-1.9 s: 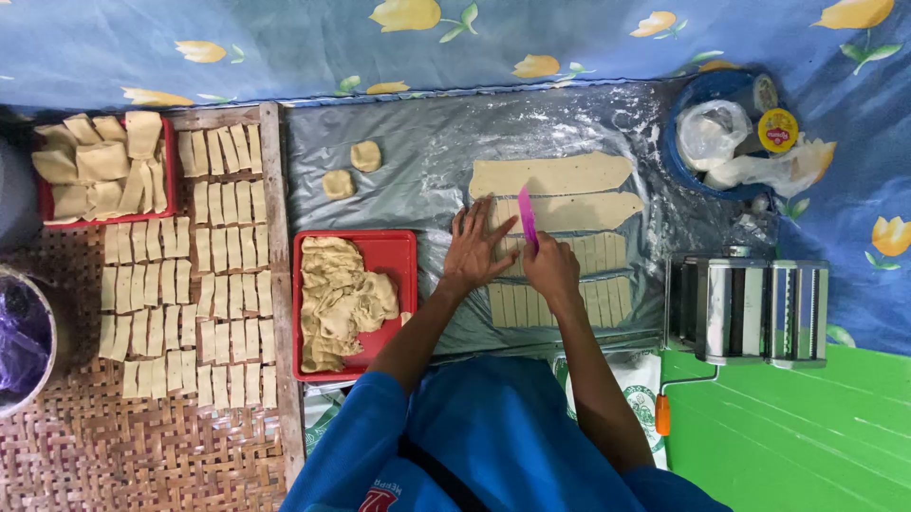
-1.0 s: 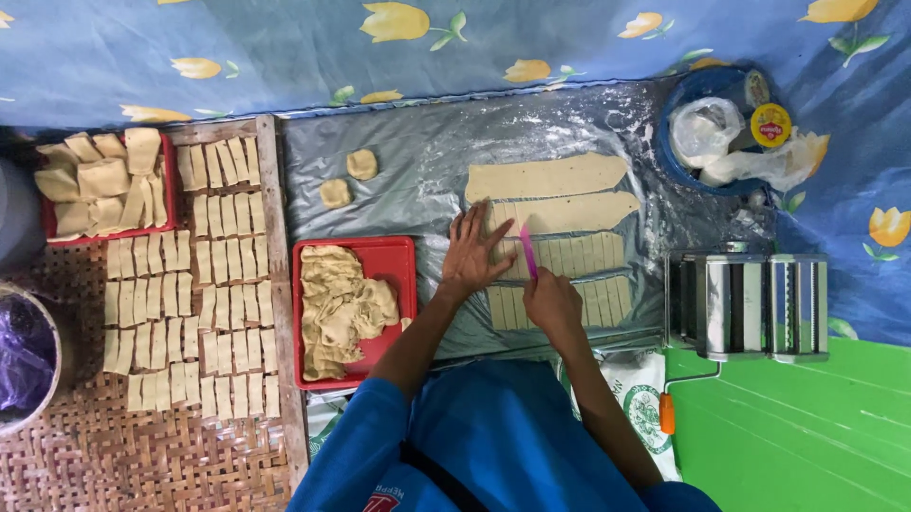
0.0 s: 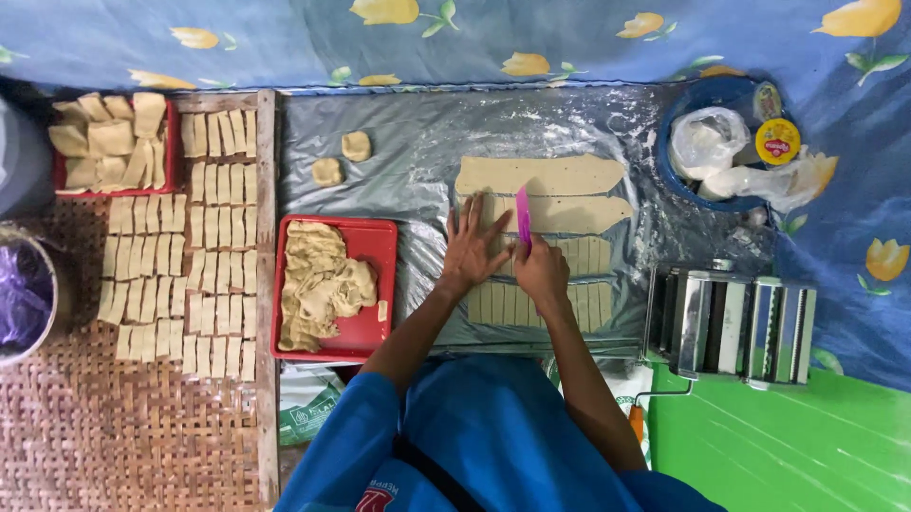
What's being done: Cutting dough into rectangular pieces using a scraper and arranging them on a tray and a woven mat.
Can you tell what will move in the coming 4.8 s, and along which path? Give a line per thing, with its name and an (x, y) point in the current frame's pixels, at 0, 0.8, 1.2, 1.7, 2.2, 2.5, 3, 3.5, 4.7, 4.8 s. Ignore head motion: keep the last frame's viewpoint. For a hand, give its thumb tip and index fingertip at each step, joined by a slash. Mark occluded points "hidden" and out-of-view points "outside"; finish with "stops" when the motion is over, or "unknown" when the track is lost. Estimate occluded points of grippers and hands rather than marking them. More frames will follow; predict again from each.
pink plastic dough scraper: (522, 219) (521, 221) (527, 250) (521, 218) (536, 225) (535, 220) (533, 219) (538, 244) stops
right hand: (521, 245)/(523, 249) (518, 252)/(522, 255) (524, 279)/(529, 282) (515, 247)/(524, 251) (536, 250)/(538, 254) (537, 246)/(537, 249) (531, 247)/(534, 247) (537, 273)/(541, 277) stops

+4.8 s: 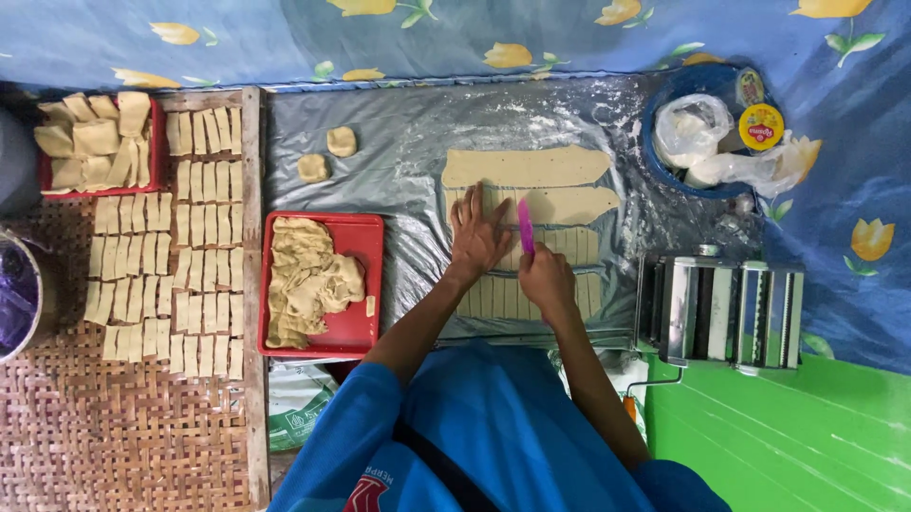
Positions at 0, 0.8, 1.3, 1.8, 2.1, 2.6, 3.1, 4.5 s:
pink plastic dough scraper: (525, 229) (538, 213) (538, 210) (535, 208) (534, 213) (535, 242) (539, 206) (547, 213)
left hand: (508, 233)/(508, 202) (521, 233)/(524, 203) (522, 234)/(523, 205) (522, 235)/(522, 205) (524, 236)/(521, 204) (523, 236)/(523, 205) (527, 238)/(527, 206) (537, 237)/(535, 204)
right hand: (526, 256)/(530, 260) (538, 241)/(543, 242) (538, 238)/(541, 237) (537, 233)/(540, 239) (533, 237)/(535, 245) (533, 270)/(539, 274) (539, 230)/(538, 241) (548, 238)/(547, 246)

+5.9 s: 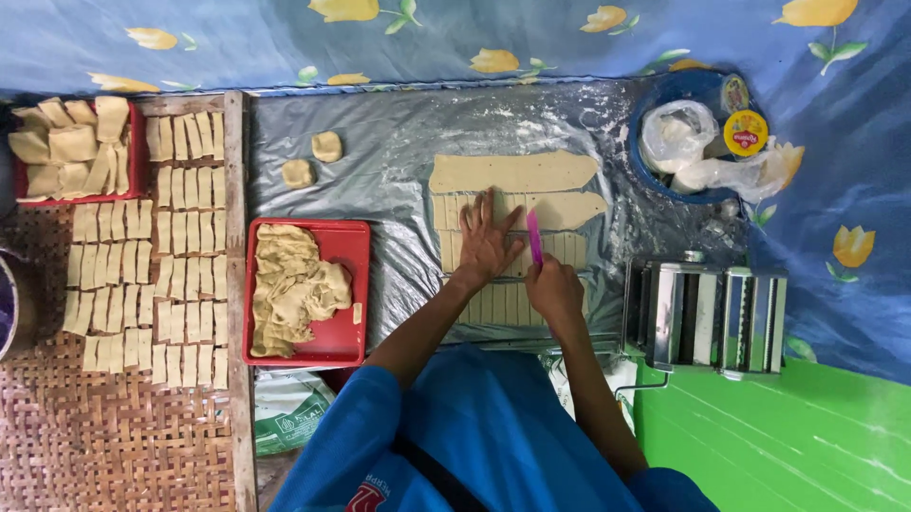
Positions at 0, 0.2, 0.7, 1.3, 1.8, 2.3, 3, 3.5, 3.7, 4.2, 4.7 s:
pink plastic dough scraper: (534, 240) (534, 244) (532, 223) (523, 225) (542, 223) (515, 242) (507, 214) (503, 243) (501, 242) (502, 243) (498, 218)
left hand: (521, 243)/(519, 209) (523, 243)/(521, 210) (515, 247)/(514, 214) (512, 248)/(509, 213) (519, 252)/(518, 220) (494, 242)/(491, 213) (497, 248)/(492, 219) stops
right hand: (536, 264)/(540, 265) (538, 270)/(542, 271) (534, 251)/(535, 255) (525, 250)/(529, 255) (542, 252)/(545, 256) (518, 270)/(527, 262) (509, 241)/(511, 246) (508, 270)/(510, 273) (508, 269)/(508, 273) (508, 270)/(510, 271) (496, 247)/(501, 249)

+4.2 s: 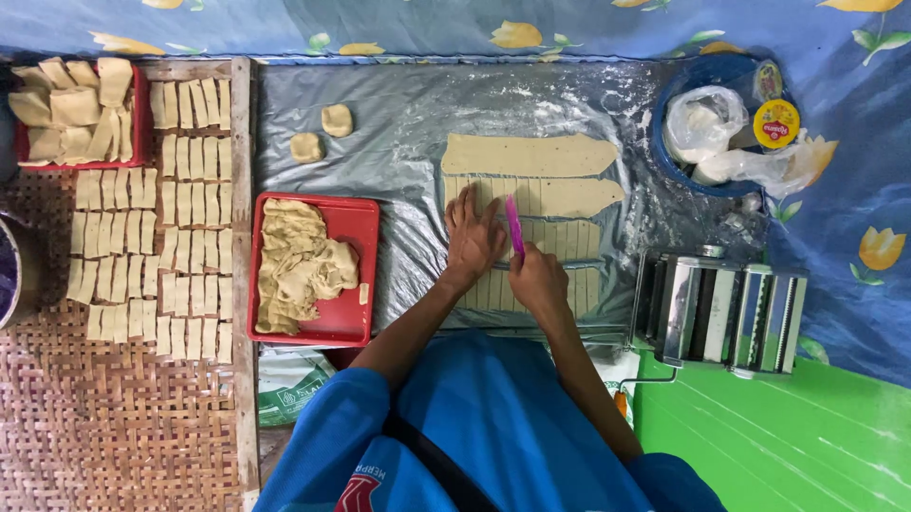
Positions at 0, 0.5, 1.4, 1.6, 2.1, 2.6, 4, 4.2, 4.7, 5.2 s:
pink plastic dough scraper: (514, 228) (511, 201) (565, 210) (560, 204) (562, 200) (558, 204) (581, 212) (592, 206) (586, 199) (589, 206)
left hand: (500, 228)/(497, 201) (503, 231)/(498, 201) (534, 232)/(539, 200) (541, 225)/(547, 191) (545, 226)/(547, 194) (547, 227)/(549, 197) (548, 223)/(553, 192) (561, 225)/(566, 192) (574, 225)/(574, 188) (573, 222)/(575, 189)
right hand: (519, 256)/(521, 257) (507, 232)/(512, 233) (565, 236)/(563, 241) (560, 232)/(560, 232) (563, 227)/(564, 224) (553, 230)/(558, 240) (582, 242)/(583, 241) (593, 235)/(591, 236) (588, 226)/(587, 231) (588, 229)/(584, 240)

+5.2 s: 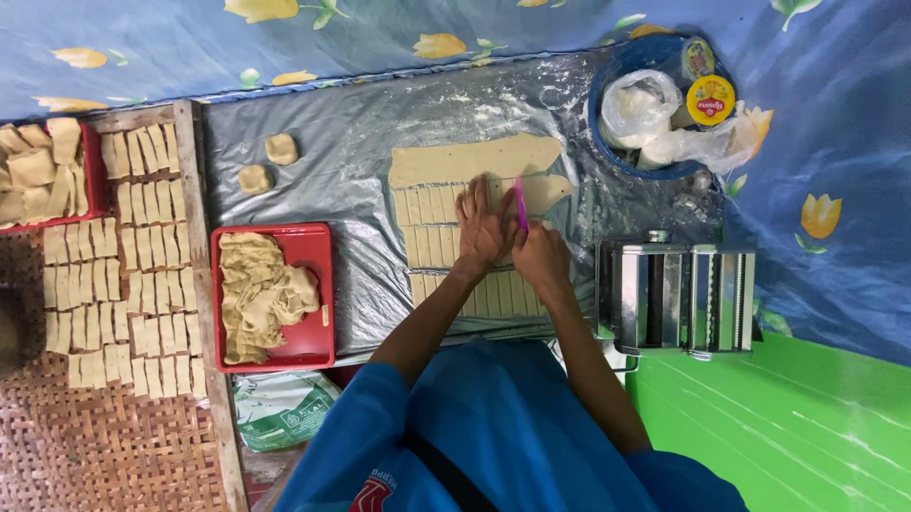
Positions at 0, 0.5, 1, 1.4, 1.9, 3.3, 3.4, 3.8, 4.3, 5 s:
pink plastic dough scraper: (521, 208) (527, 227) (528, 198) (530, 198) (530, 216) (538, 196) (538, 197) (542, 220) (542, 203) (557, 193)
right hand: (521, 230)/(523, 240) (530, 255)/(536, 256) (529, 223)/(532, 230) (530, 226)/(533, 235) (527, 242)/(530, 251) (538, 225)/(541, 231) (539, 225)/(540, 231) (543, 248)/(549, 256) (542, 234)/(544, 241) (556, 223)/(561, 228)

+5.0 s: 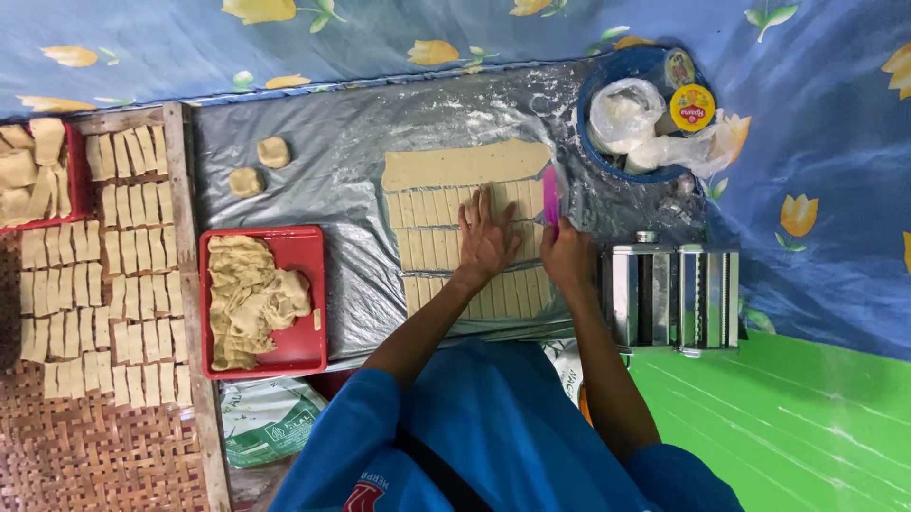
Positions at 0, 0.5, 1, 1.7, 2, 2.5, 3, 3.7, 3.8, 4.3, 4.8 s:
pink plastic dough scraper: (551, 199) (548, 197) (548, 197) (548, 209) (556, 218) (583, 244) (585, 250) (350, 279) (334, 294) (341, 298) (372, 263)
small dough offcut: (561, 188) (561, 188) (561, 188) (561, 188) (561, 188) (554, 182) (541, 151) (222, 306) (226, 309) hidden hidden
left hand: (517, 236)/(512, 207) (518, 236)/(511, 207) (517, 234)/(511, 209) (527, 225)/(522, 199) (529, 201)/(536, 184) (533, 194)/(534, 179) (522, 157)/(520, 160) (251, 304)/(255, 295) (263, 305)/(262, 294) (263, 296)/(266, 296) (246, 324)/(240, 296)
right hand: (550, 228)/(555, 234) (548, 227)/(550, 231) (547, 223)/(551, 233) (552, 238)/(552, 239) (557, 248)/(556, 249) (576, 275)/(570, 280) (578, 281)/(575, 289) (361, 313)/(369, 318) (345, 328)/(352, 333) (344, 331)/(349, 343) (377, 294)/(379, 299)

